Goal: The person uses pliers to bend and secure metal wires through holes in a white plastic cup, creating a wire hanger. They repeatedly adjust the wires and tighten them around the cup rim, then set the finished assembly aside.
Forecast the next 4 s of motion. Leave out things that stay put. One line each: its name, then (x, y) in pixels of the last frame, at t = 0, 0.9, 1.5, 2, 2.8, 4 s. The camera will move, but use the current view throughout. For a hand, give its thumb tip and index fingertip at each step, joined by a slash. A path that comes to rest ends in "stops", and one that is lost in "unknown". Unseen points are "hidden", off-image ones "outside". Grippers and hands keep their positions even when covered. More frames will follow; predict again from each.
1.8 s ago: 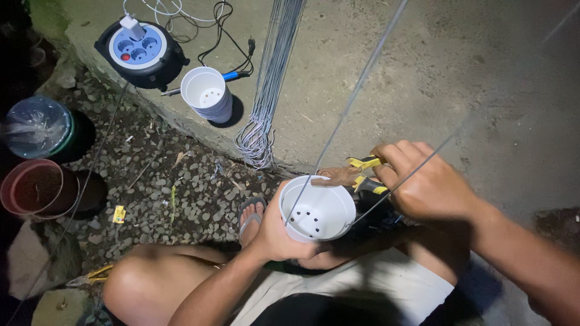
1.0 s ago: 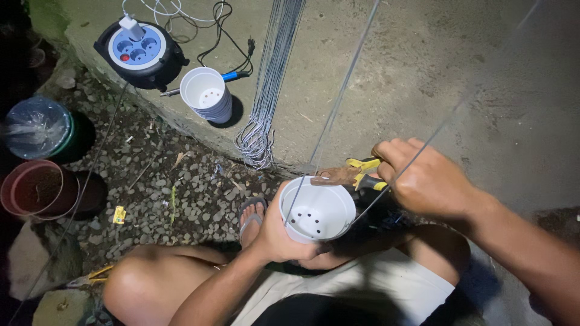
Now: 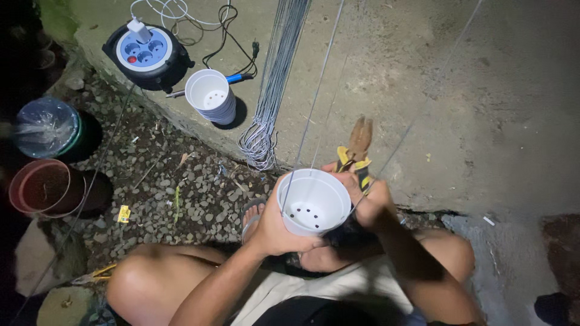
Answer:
rusty pliers with yellow and black handles: (356, 156) (340, 132) (350, 149) (345, 159) (339, 160) (342, 157)
left hand: (321, 243)/(307, 175) (309, 246)/(309, 187) (318, 242)/(299, 174) (317, 237)/(293, 172) stops
right hand: (344, 176)/(327, 177) (326, 176)/(320, 171) (346, 168)/(348, 159) (378, 165)/(364, 147) (371, 165)/(370, 153) (380, 156)/(371, 141)

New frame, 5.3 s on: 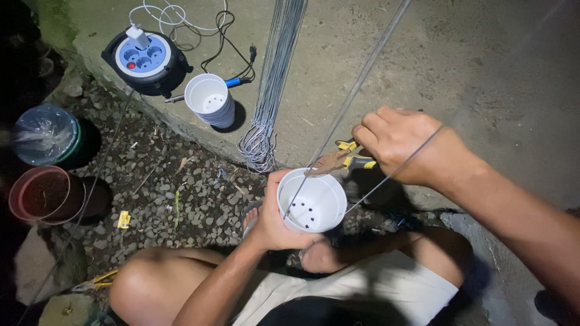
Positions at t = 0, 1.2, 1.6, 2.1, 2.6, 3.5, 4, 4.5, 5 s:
white plastic cup with hanger wires: (312, 201) (310, 203) (311, 203) (311, 202) (313, 200) (317, 204) (319, 205) (318, 203) (321, 181)
rusty pliers with yellow and black handles: (346, 158) (351, 163) (353, 164) (352, 163) (352, 160) (341, 127) (345, 127) (354, 130) (373, 143)
left hand: (322, 237)/(297, 174) (311, 243)/(301, 175) (312, 243)/(302, 176) (312, 241)/(304, 177) (317, 238)/(304, 172) (318, 245)/(310, 174) (321, 244)/(310, 176) (318, 244)/(315, 174) (320, 218)/(292, 155)
right hand: (373, 151)/(365, 134) (385, 167)/(381, 157) (385, 171)/(382, 161) (373, 171)/(383, 161) (381, 163)/(381, 154) (322, 167)/(320, 168) (322, 165)/(319, 170) (341, 152)/(325, 161) (354, 153)/(335, 153)

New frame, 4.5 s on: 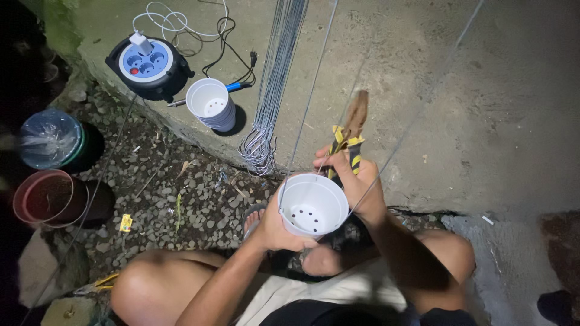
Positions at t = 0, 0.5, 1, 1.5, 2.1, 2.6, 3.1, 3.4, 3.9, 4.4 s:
white plastic cup with hanger wires: (314, 206) (317, 185) (309, 189) (306, 195) (295, 194) (305, 199) (307, 198) (308, 200) stops
rusty pliers with yellow and black handles: (349, 136) (369, 149) (379, 180) (389, 201) (392, 154) (353, 153) (349, 158) (346, 160) stops
left hand: (312, 245)/(311, 178) (315, 220)/(289, 159) (328, 231)/(282, 159) (324, 230)/(291, 168) (314, 227)/(307, 192) (318, 234)/(307, 189) (320, 232)/(302, 176) stops
right hand: (336, 156)/(321, 165) (350, 158)/(332, 158) (344, 185)/(340, 183) (341, 210)/(346, 193) (379, 172)/(381, 171) (380, 156)/(374, 143) (377, 163)/(370, 148) (376, 161)/(368, 143) (377, 164)/(369, 144) (371, 167)/(361, 146)

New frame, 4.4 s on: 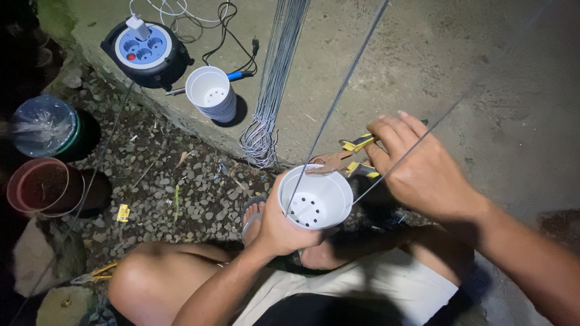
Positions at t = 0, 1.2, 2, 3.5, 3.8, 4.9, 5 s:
rusty pliers with yellow and black handles: (349, 158) (353, 166) (356, 161) (359, 167) (361, 167) (364, 152) (355, 146)
left hand: (324, 227)/(307, 170) (321, 234)/(314, 176) (323, 235)/(313, 175) (323, 239)/(316, 178) (325, 241)/(316, 178) (316, 234)/(306, 168) (315, 233)/(309, 170)
right hand: (380, 164)/(370, 141) (380, 175)/(385, 167) (387, 167)/(378, 148) (386, 170)/(389, 158) (388, 170)/(390, 161) (356, 170)/(340, 174) (348, 174)/(328, 175)

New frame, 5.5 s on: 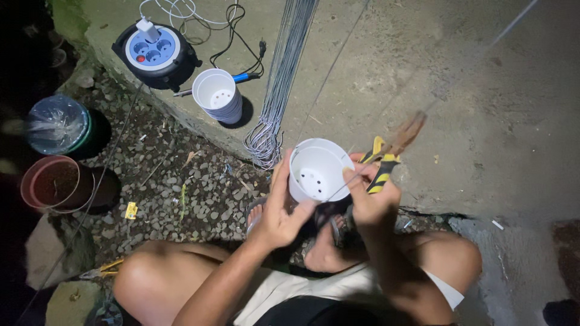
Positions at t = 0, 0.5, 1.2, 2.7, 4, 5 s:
white plastic cup with hanger wires: (321, 171) (305, 183) (300, 208) (312, 207) (308, 202) (308, 154)
rusty pliers with yellow and black handles: (388, 154) (374, 175) (353, 168) (350, 162) (367, 143) (384, 122)
left hand: (312, 201)/(287, 154) (322, 225)/(282, 157) (308, 251)/(293, 179) (314, 247)/(304, 181) (309, 243)/(297, 174) (328, 178)/(287, 141)
right hand: (347, 174)/(350, 167) (338, 196)/(343, 186) (375, 182)/(362, 163) (386, 165)/(380, 159) (383, 160)/(376, 140) (367, 122)/(377, 113)

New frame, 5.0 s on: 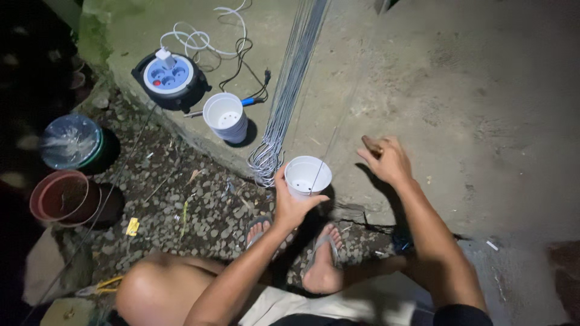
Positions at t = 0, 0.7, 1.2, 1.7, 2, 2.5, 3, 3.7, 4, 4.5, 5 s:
white plastic cup with hanger wires: (307, 177) (322, 163) (320, 166) (339, 175) (331, 199) (314, 259) (318, 274) (340, 257) (325, 246) (361, 216) (348, 130)
rusty pliers with yellow and black handles: (375, 149) (393, 164) stops
left hand: (325, 199)/(288, 165) (309, 161)/(254, 101) unknown
right hand: (362, 150)/(370, 143) (331, 149)/(328, 145) (330, 158)/(326, 153) (325, 148)/(350, 121) (314, 149)/(336, 130) (307, 198)/(309, 191) (302, 212)/(304, 200) (331, 272)/(348, 217) (317, 269)/(336, 227) (356, 221)/(363, 205) (344, 127)/(344, 126)

